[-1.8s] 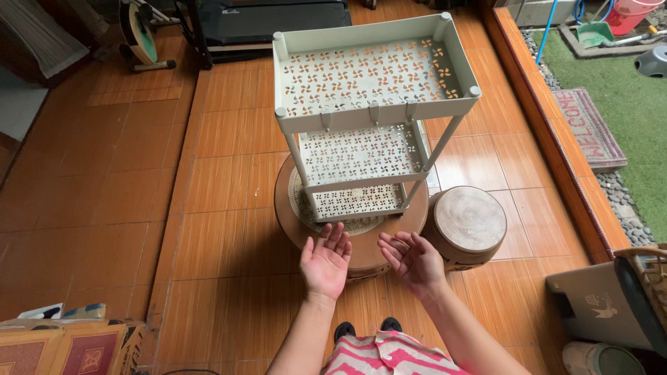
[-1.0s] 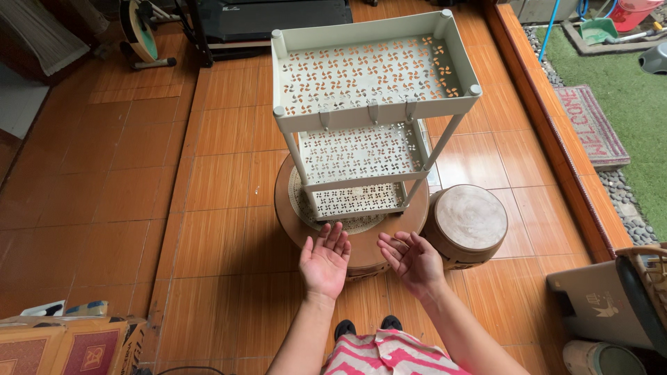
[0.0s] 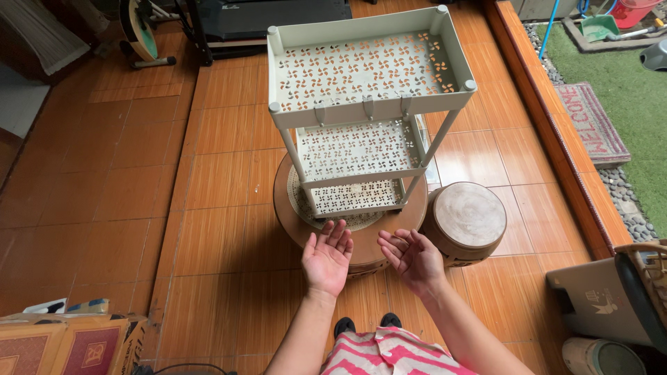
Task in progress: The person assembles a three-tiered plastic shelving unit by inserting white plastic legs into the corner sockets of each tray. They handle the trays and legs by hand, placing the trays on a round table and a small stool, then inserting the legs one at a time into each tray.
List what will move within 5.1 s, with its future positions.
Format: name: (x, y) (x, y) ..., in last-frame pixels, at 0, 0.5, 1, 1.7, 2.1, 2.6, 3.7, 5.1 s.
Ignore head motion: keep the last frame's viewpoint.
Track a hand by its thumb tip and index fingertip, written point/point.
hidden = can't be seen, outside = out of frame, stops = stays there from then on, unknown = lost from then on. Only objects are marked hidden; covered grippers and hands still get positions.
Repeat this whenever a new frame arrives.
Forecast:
small white plastic hook: (319, 115) (319, 115) (319, 115) (319, 115) (325, 105) (321, 99) (383, 159) (465, 225)
left hand: (313, 233)/(330, 224) (315, 234)/(332, 225) (335, 216)/(337, 209) (317, 116)/(304, 88) (318, 114)/(316, 93) (312, 113)/(309, 89) (370, 162)/(372, 148) (453, 242)/(455, 246)
right hand: (413, 231)/(398, 234) (417, 232)/(401, 234) (405, 196)/(396, 197) (320, 117)/(324, 82) (324, 114)/(323, 90) (320, 112)/(321, 78) (377, 170)/(387, 141) (464, 232)/(468, 220)

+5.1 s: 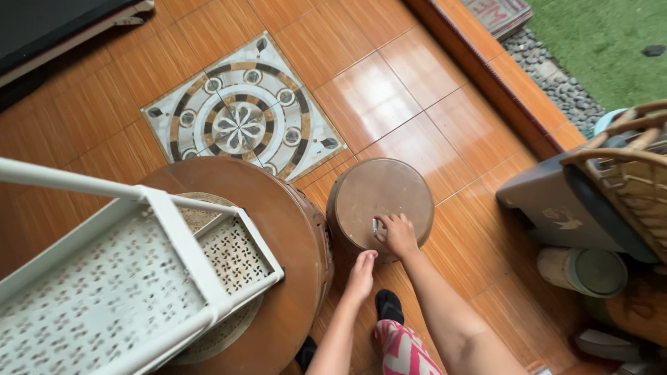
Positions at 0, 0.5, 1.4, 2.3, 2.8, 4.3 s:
left hand: (369, 254)/(375, 251) (369, 249)/(373, 245) (270, 367)/(275, 316) outside outside (379, 323)/(375, 293)
right hand: (377, 235)/(376, 218) (369, 229)/(371, 201) (249, 337)/(243, 302) outside outside (385, 308)/(387, 280)

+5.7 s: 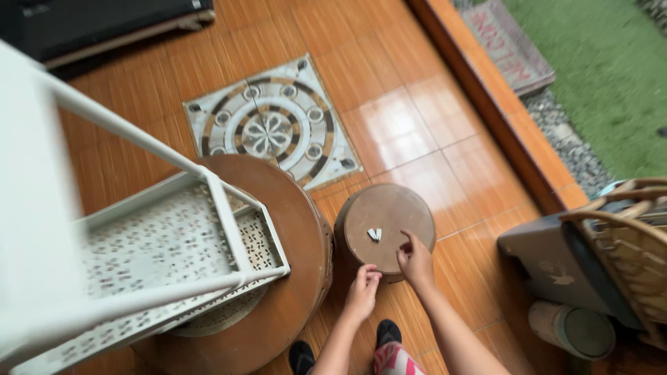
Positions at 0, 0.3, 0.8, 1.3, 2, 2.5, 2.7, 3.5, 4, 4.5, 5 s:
small white plastic hook: hidden hidden hidden (55, 320) (10, 372) (316, 346) (364, 333) (400, 247) (385, 233) stops
left hand: (376, 276)/(374, 267) (372, 304)/(374, 287) outside (68, 352)/outside (61, 348)/(6, 322) outside/(289, 336) outside/(345, 333) (389, 283)/(379, 265) (386, 282)/(383, 272) (369, 300)/(367, 284) (197, 362)/(190, 339)
right hand: (399, 249)/(403, 229) (386, 299)/(386, 271) outside/(163, 357) (88, 323)/(30, 309) (57, 344)/outside (313, 357)/(326, 326) (361, 340)/(370, 314) (397, 256)/(400, 240) (391, 254)/(401, 234) (370, 294)/(376, 278) (192, 365)/(184, 350)

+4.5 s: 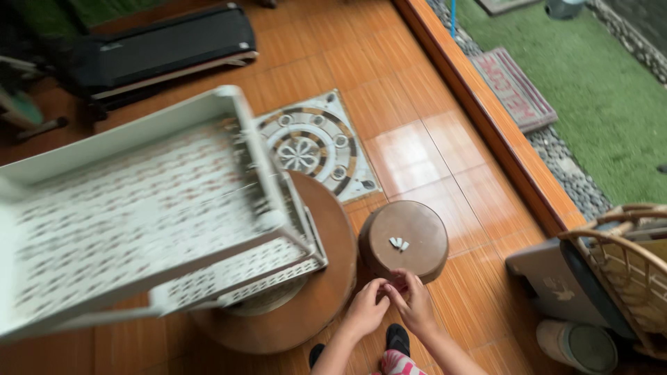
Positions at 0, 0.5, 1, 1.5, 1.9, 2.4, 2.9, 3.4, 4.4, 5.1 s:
white perforated tray with corner caps: (125, 214) (125, 214) (125, 214) (125, 214) (122, 195) (133, 195) (141, 192) (177, 195) (156, 194) (160, 180)
white plastic shelving unit with legs: (224, 266) (224, 266) (224, 266) (224, 266) (224, 266) (224, 266) (224, 266) (224, 266) (224, 266) (228, 251)
left hand: (387, 296)/(385, 282) (247, 322)/(243, 301) (94, 284)/(66, 270) (97, 275)/(90, 258) (108, 270)/(110, 252) (145, 270)/(127, 254) (128, 288)/(76, 294) (243, 310)/(232, 305) (269, 217)/(266, 194) (269, 216)/(265, 193)
right hand: (388, 288)/(394, 275) (248, 316)/(245, 300) (71, 313)/(54, 299) (62, 288)/(57, 281) (49, 297)/(35, 273) (56, 296)/(40, 277) (65, 305)/(34, 280) (264, 271)/(269, 270) (303, 206)/(300, 187) (308, 216)/(304, 213)

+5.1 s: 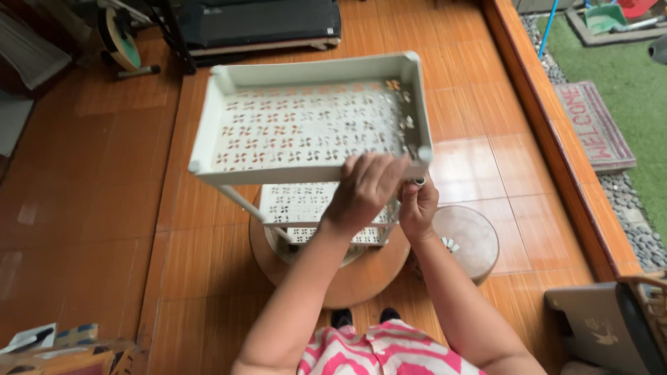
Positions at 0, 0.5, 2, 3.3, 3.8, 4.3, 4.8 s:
white perforated tray with corner caps: (311, 123) (318, 126) (320, 134) (294, 143) (302, 142) (312, 146) (318, 142)
white plastic shelving unit with legs: (325, 202) (324, 206) (321, 210) (305, 214) (320, 200) (318, 204) (328, 210)
left hand: (393, 175)/(404, 153) (375, 205)/(382, 192) (245, 214)/(256, 203) (341, 246)/(329, 234) (302, 247)/(290, 229) (294, 251)/(289, 234) (282, 237)/(270, 218)
right hand: (414, 187)/(405, 185) (437, 163)/(437, 155) (392, 218)/(394, 198) (340, 242)/(336, 227) (305, 234)/(279, 230) (287, 240)/(254, 241) (277, 236)/(248, 222)

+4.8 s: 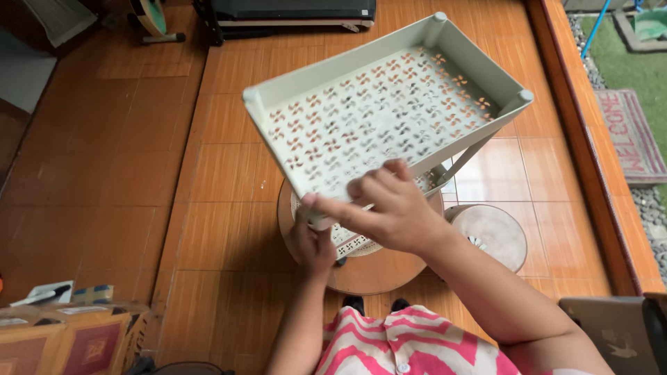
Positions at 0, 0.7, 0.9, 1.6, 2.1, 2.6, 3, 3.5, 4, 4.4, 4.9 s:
white perforated tray with corner caps: (384, 120) (351, 131) (347, 133) (347, 139) (434, 61) (572, 147) (607, 246) (578, 234) (545, 220) (515, 222) (508, 226)
white plastic shelving unit with legs: (380, 193) (363, 199) (363, 199) (349, 203) stops
left hand: (327, 217)/(314, 197) (261, 201)/(249, 199) (404, 224)/(390, 206) (466, 187)/(468, 171) (457, 192)/(453, 182) (478, 257)/(477, 248) (544, 245)/(523, 233) (523, 245)/(526, 249) (515, 248)/(498, 241) (485, 269)/(479, 254) (485, 263)/(487, 246)
right hand: (338, 215)/(315, 198) (443, 170)/(455, 155) (438, 177)/(462, 156) (431, 186)/(435, 165) (552, 141)/(596, 115) (617, 242)/(651, 238) (612, 323)/(635, 323) (655, 303)/outside (569, 274)/(562, 268) (538, 263)/(533, 259) (522, 267)/(517, 262)

